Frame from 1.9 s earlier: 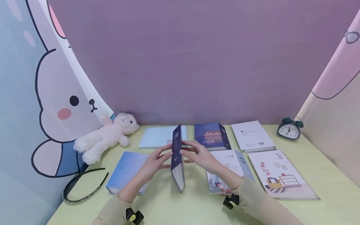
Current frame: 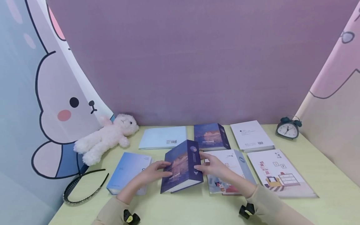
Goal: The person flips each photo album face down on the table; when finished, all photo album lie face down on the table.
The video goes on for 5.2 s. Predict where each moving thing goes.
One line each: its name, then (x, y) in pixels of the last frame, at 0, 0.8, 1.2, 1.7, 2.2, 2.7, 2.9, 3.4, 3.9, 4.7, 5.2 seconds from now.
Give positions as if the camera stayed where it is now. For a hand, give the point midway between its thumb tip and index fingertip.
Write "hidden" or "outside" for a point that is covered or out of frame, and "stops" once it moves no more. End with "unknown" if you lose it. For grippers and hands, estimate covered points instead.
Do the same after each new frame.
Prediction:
left hand: (170, 168) (163, 169) (163, 167) (160, 169) (159, 169) (160, 168) (160, 169) (160, 165) (152, 157) (131, 156) (122, 158)
right hand: (195, 159) (193, 171) (191, 174) (187, 172) (187, 172) (187, 171) (187, 170) (187, 163) (179, 156) (151, 159) (142, 167)

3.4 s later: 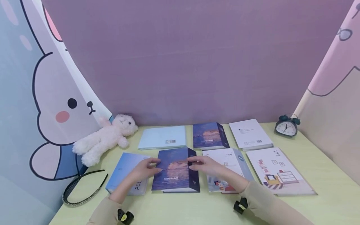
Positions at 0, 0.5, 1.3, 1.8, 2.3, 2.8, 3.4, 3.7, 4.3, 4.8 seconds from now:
blue Polaroid photo album: (128, 173) (128, 173) (128, 173) (128, 173) (129, 173) (130, 172) (132, 165) (132, 165) (138, 164) (146, 164)
left hand: (159, 165) (151, 157) (130, 157) (121, 158) (118, 166) (119, 162) (124, 151) (128, 149) (132, 148) (140, 153)
right hand: (187, 163) (178, 155) (150, 159) (141, 167) (140, 174) (141, 175) (142, 166) (137, 159) (145, 153) (147, 156)

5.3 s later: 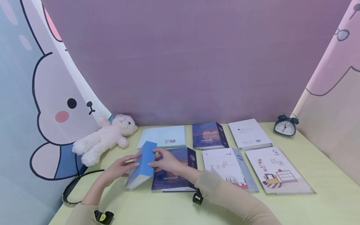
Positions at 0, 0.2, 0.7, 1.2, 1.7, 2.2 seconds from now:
blue Polaroid photo album: (142, 166) (142, 165) (136, 166) (134, 167) (135, 168) hidden
left hand: (137, 159) (136, 160) (132, 163) (132, 165) (130, 167) unknown
right hand: (149, 157) (148, 158) (146, 164) (144, 168) (143, 169) unknown

